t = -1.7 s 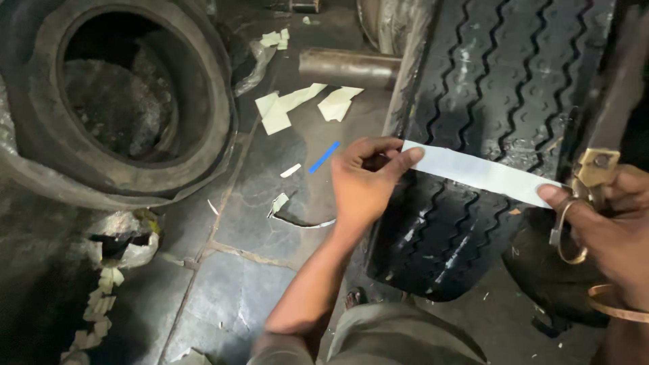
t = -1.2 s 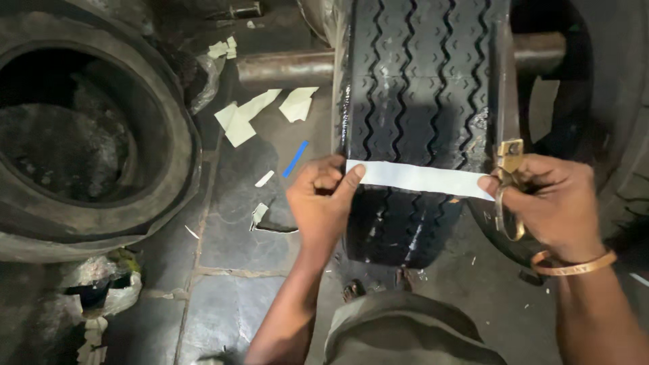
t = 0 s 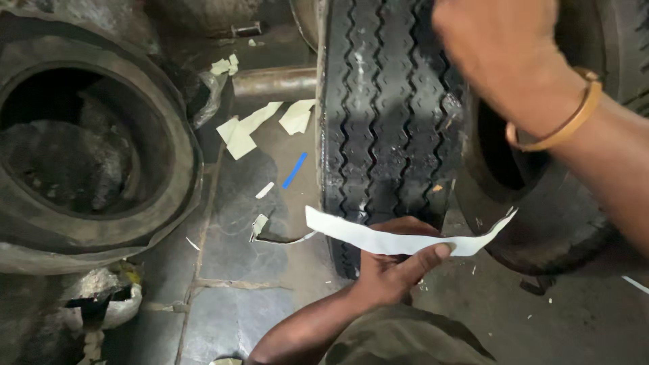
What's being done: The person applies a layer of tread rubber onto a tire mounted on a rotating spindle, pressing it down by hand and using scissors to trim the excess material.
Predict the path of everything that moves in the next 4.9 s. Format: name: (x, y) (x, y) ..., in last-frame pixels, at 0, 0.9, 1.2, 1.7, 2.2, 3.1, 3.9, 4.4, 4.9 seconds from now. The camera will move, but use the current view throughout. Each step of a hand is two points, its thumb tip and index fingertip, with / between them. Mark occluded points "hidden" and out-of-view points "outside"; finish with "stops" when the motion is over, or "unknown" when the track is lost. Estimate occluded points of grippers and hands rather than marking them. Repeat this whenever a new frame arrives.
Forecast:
large brass-handled scissors: (497, 149) (453, 82) (508, 183) (473, 278) (441, 237) (518, 287) outside outside outside
white-backed rubber strip: (406, 243) (389, 160) (403, 145) (407, 168) (408, 215) (421, 260) (353, 204) (362, 144) (425, 177)
left hand: (444, 250)/(442, 244) (403, 157)/(406, 156) (404, 148)/(405, 146) (415, 173)/(417, 174) (430, 220)/(429, 218) (437, 323)/(448, 302) (351, 200)/(342, 174) (353, 139)/(345, 105) (409, 187)/(408, 128)
right hand: (465, 20)/(465, 16) (476, 137)/(497, 113) (515, 225)/(507, 217) (477, 293)/(453, 292) (456, 287)/(433, 267) (452, 304)/(471, 294) (418, 54)/(473, 15) (437, 55)/(457, 27) (434, 210)/(443, 150)

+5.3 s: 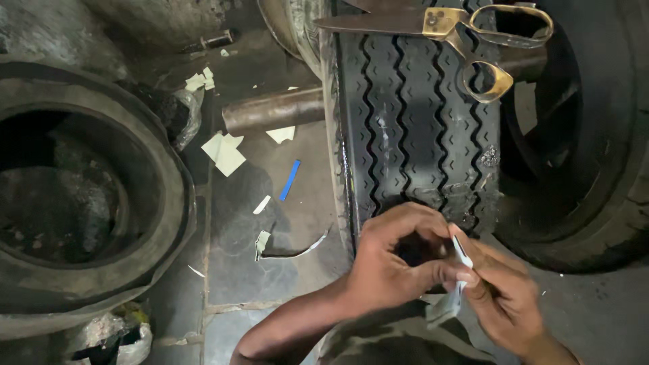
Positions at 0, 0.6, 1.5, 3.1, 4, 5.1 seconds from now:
white-backed rubber strip: (458, 276) (440, 287) (434, 276) (504, 312) (435, 259) (421, 338)
left hand: (463, 271)/(442, 240) (461, 274)/(459, 256) (437, 266)/(438, 259) (358, 324)/(362, 298) (368, 276)/(370, 267) (382, 314)/(386, 312)
right hand: (464, 275)/(457, 235) (487, 280)/(479, 266) (459, 276)/(461, 270) (617, 286)/(606, 274) (489, 270)/(490, 265) (480, 246)/(486, 252)

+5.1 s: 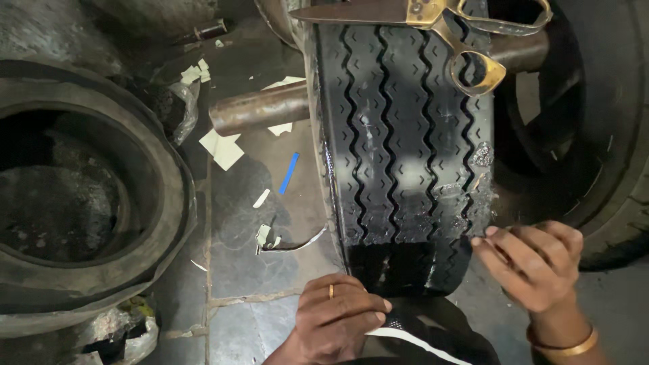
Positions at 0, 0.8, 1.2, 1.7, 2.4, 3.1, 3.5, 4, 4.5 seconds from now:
white-backed rubber strip: (414, 338) (425, 332) (428, 287) (423, 251) (452, 298) (477, 300) (471, 264) (463, 253) (454, 257)
black tread rubber strip: (411, 142) (411, 142) (411, 142) (411, 142) (412, 145) (436, 148) (438, 146) (426, 135) (421, 133)
left hand: (375, 313)/(378, 313) (367, 312)/(375, 304) (366, 283)/(362, 275) (364, 251)/(351, 243) (379, 278)/(368, 269) (358, 269)/(354, 263) (347, 255)/(352, 252) (353, 260)/(344, 258) (354, 244)/(353, 241)
right hand: (476, 238)/(482, 245) (522, 235)/(521, 199) (466, 303)/(459, 285) (477, 251)/(485, 245) (514, 293)/(506, 260) (533, 264)/(542, 228) (528, 246)/(548, 215) (512, 245)/(534, 224) (513, 241)/(532, 231)

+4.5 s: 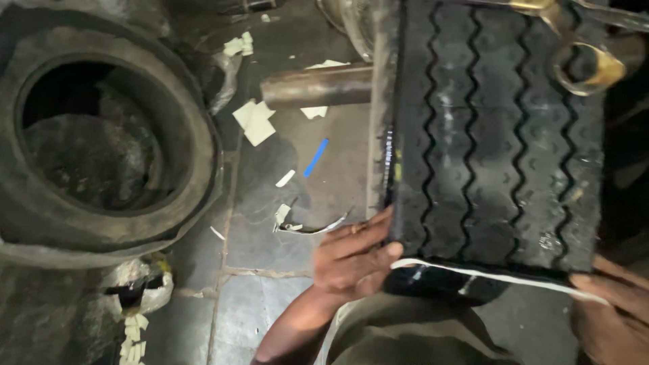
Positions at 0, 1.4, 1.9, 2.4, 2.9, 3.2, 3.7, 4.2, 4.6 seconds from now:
white-backed rubber strip: (497, 276) (492, 263) (498, 263) (499, 276) (457, 277) (503, 282) (502, 272) (510, 256) (494, 256)
black tread rubber strip: (497, 142) (520, 157) (511, 177) (516, 205) (505, 199) (503, 201) (512, 205) (513, 187) (505, 181)
left hand: (395, 247)/(395, 244) (442, 262)/(394, 199) (409, 256)/(399, 202) (415, 269)/(399, 204) (406, 269)/(410, 203) (416, 270)/(414, 204) (408, 262)/(415, 207) (408, 248)/(413, 193) (406, 233)/(405, 186)
right hand: (561, 268)/(583, 261) (580, 254)/(595, 234) (581, 260)/(595, 230) (562, 294)/(576, 272) (438, 300)/(417, 282) (440, 286)/(422, 282) (437, 271)/(423, 270) (441, 270)/(427, 262) (528, 296)/(525, 275)

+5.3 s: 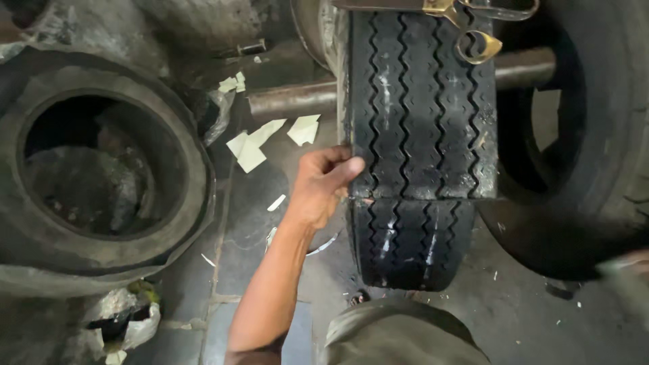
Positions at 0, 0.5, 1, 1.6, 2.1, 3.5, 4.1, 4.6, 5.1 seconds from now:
black tread rubber strip: (424, 112) (426, 101) (507, 49) outside (438, 102) (473, 96) (439, 90) (447, 96) (441, 96)
left hand: (363, 164)/(359, 157) (362, 135)/(370, 153) (386, 12)/(421, 77) outside (380, 159)/(357, 174) (397, 111)/(377, 117) (380, 129)/(341, 127) (385, 136)/(339, 131) (386, 137)/(353, 132)
right hand: (585, 244)/(588, 223) (500, 159)/(497, 189) (571, 166)/(570, 199) (595, 148)/(596, 177) (512, 191)/(531, 214) (527, 168)/(521, 170) (496, 136)/(489, 123) (500, 146)/(506, 131) (483, 139)/(483, 131)

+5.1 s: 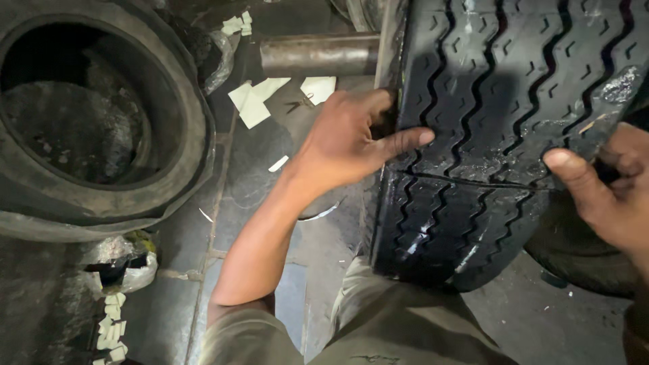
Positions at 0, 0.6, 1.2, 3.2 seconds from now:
black tread rubber strip: (507, 96) (486, 86) (509, 90) (508, 81)
left hand: (427, 144)/(384, 130) (413, 132)/(366, 129) (424, 149)/(383, 134) (475, 162)/(410, 98)
right hand: (546, 154)/(545, 141) (521, 146)/(547, 142) (553, 168)/(576, 184) (560, 159)/(580, 172)

